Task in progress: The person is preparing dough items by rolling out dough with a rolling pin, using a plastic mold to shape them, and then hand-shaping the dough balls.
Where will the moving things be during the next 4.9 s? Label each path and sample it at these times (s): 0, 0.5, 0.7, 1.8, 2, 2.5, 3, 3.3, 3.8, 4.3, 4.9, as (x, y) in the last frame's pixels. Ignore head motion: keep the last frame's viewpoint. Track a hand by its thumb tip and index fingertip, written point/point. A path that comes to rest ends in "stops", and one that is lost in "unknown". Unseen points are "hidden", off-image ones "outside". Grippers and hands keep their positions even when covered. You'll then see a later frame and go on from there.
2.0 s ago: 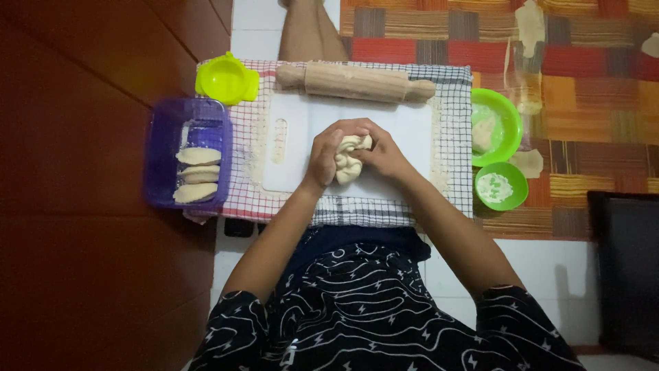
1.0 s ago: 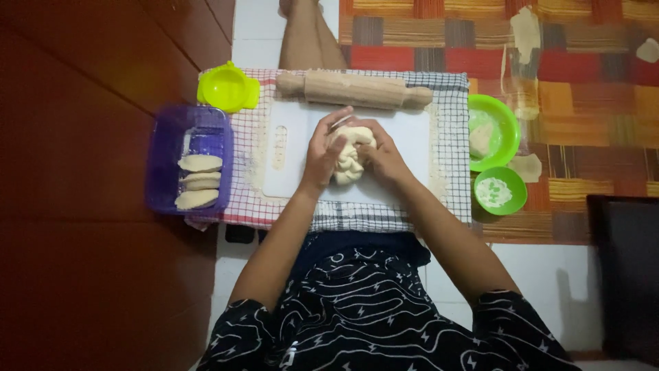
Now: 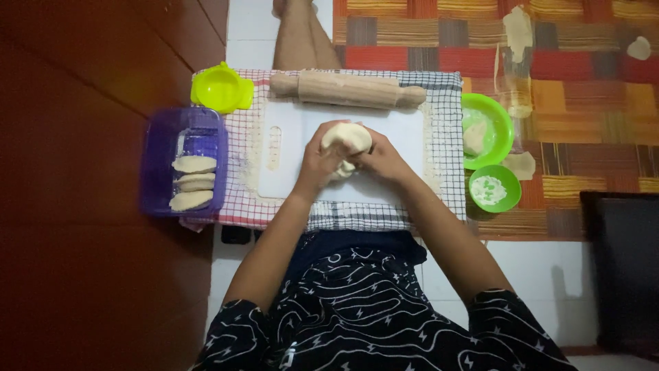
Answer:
large pale dough ball: (346, 147) (346, 146) (348, 146) (343, 155) (341, 156) (344, 157) (335, 155) (345, 159) (349, 158) (333, 157) (333, 141)
left hand: (359, 148)/(350, 120) (318, 124)/(339, 115) (342, 140)/(350, 117) (349, 142)/(355, 132) (346, 137)/(352, 132) (363, 162)/(362, 135) (311, 129)/(334, 132) (314, 134)/(351, 112) (346, 171)/(346, 110) (355, 190)/(328, 97) (315, 133)/(338, 120)
right hand: (346, 159)/(344, 140) (345, 172)/(346, 125) (344, 164)/(345, 138) (345, 170)/(340, 145) (357, 147)/(337, 131) (347, 161)/(342, 137) (357, 172)/(341, 129) (356, 188)/(350, 121) (345, 151)/(344, 138) (357, 136)/(335, 138) (332, 154)/(349, 124)

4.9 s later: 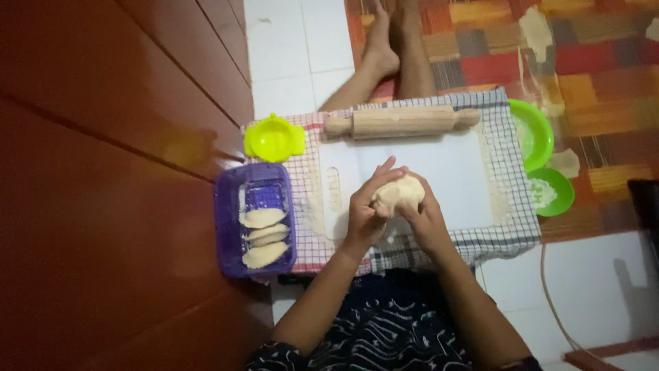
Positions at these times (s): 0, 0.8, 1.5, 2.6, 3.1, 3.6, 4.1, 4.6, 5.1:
large pale dough ball: (397, 196) (405, 181) (407, 181) (419, 182) (419, 182) (412, 182) (409, 185) (408, 184) (420, 187)
small pale dough lump: (519, 147) (519, 147) (526, 129) (415, 217) (431, 226) hidden hidden hidden hidden
left hand: (390, 201)/(403, 177) (407, 170)/(402, 157) (407, 169)/(403, 155) (391, 208)/(409, 195) (418, 200)/(429, 210) (386, 170)/(385, 153) (409, 180)/(388, 159) (420, 196)/(391, 175) (421, 209)/(404, 167)
right hand: (394, 204)/(403, 169) (524, 117)/(537, 112) (507, 131)/(526, 135) (470, 163)/(447, 198) (440, 180)/(403, 179) (461, 135)/(415, 166) (418, 169)/(392, 148) (415, 187)/(418, 164) (421, 208)/(431, 162)

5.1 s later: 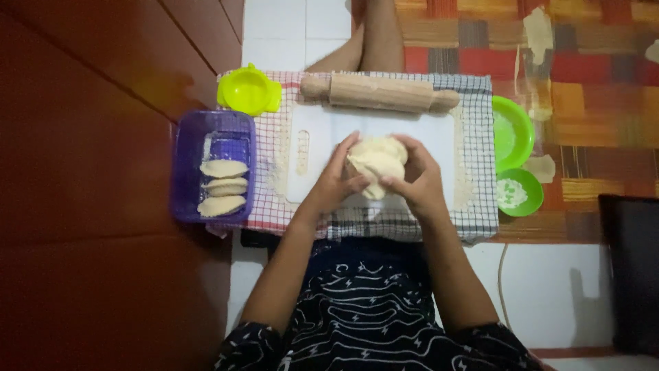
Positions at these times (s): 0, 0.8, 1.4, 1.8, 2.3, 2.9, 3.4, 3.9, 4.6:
large pale dough ball: (377, 164) (374, 154) (375, 148) (373, 151) (370, 161) (367, 167) (370, 163) (372, 167) (375, 167)
left hand: (374, 185)/(367, 144) (375, 155)/(369, 126) (361, 147)/(362, 124) (378, 157)/(363, 123) (360, 152)/(359, 131) (349, 139)/(372, 131) (343, 137)/(376, 129) (357, 144)/(363, 117) (368, 162)/(382, 131)
right hand: (374, 183)/(392, 141) (372, 164)/(382, 134) (383, 157)/(380, 131) (373, 153)/(381, 133) (404, 161)/(382, 133) (388, 166)/(372, 145) (365, 163)/(368, 141) (392, 146)/(369, 138) (383, 153)/(374, 138)

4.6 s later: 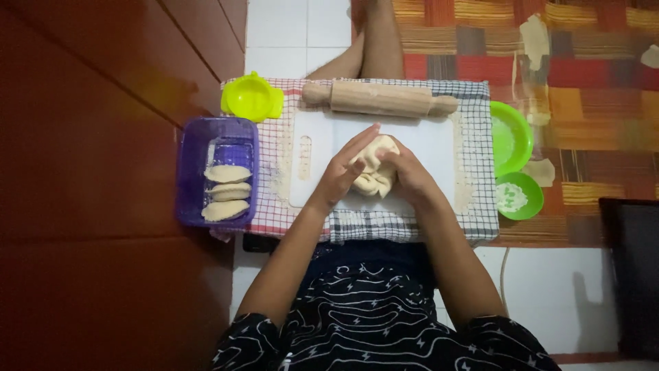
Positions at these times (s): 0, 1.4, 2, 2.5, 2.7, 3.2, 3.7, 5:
large pale dough ball: (375, 166) (368, 163) (367, 160) (354, 157) (362, 155) (372, 157) (381, 164) (371, 166)
left hand: (367, 160)/(380, 130) (365, 156)/(360, 124) (374, 153)/(364, 128) (328, 126)/(347, 124) (327, 123)/(355, 121) (344, 147)/(360, 115) (373, 186)/(367, 116) (382, 171)/(369, 122)
right hand: (382, 152)/(373, 137) (380, 161)/(364, 156) (359, 171)/(369, 143) (368, 186)/(361, 134) (364, 186)/(366, 137) (369, 164)/(371, 142) (399, 151)/(383, 164) (365, 183)/(358, 163)

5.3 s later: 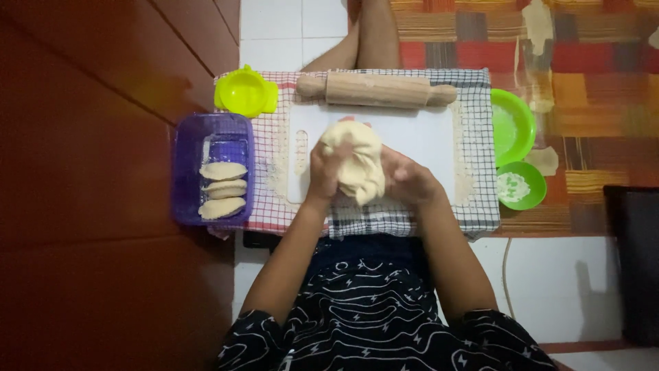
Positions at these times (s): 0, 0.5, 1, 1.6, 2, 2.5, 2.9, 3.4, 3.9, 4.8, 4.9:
large pale dough ball: (354, 161) (365, 141) (378, 143) (365, 141) (369, 141) (362, 142) (367, 142) (353, 145) (376, 137) (364, 154) (356, 153)
left hand: (362, 141)/(356, 117) (330, 127)/(339, 104) (373, 160)/(362, 105) (359, 138)/(345, 104) (373, 149)/(349, 104) (373, 145)/(347, 110) (381, 153)/(352, 105) (348, 136)/(343, 123) (381, 170)/(356, 107) (371, 172)/(358, 116) (366, 159)/(348, 114)
right hand: (386, 182)/(359, 143) (386, 167)/(374, 121) (377, 144)/(382, 119) (364, 165)/(373, 118) (368, 153)/(384, 115) (363, 173)/(377, 119) (364, 158)/(378, 117) (359, 195)/(377, 117) (368, 151)/(388, 114) (392, 155)/(377, 120) (403, 158)/(382, 113)

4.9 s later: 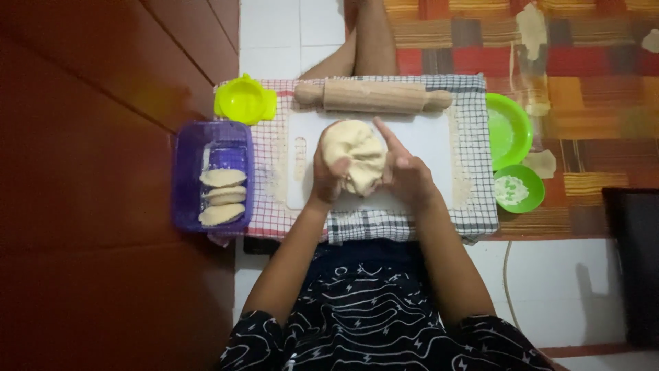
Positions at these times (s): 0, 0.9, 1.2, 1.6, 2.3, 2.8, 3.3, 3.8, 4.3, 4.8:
large pale dough ball: (354, 156) (360, 141) (372, 142) (372, 144) (367, 146) (359, 146) (360, 149) (366, 147) (373, 148) (384, 168)
left hand: (363, 162)/(346, 117) (332, 120)/(333, 113) (359, 140)/(354, 110) (376, 159)/(362, 117) (368, 149)/(354, 116) (347, 138)/(343, 113) (344, 134)/(349, 118) (337, 126)/(354, 119) (354, 140)/(363, 124) (372, 151)/(387, 140)
right hand: (400, 160)/(379, 116) (384, 151)/(384, 113) (376, 149)/(383, 116) (374, 143)/(389, 121) (373, 153)/(388, 120) (386, 152)/(393, 109) (372, 176)/(394, 114) (363, 176)/(394, 111) (362, 156)/(393, 114) (422, 127)/(382, 114)

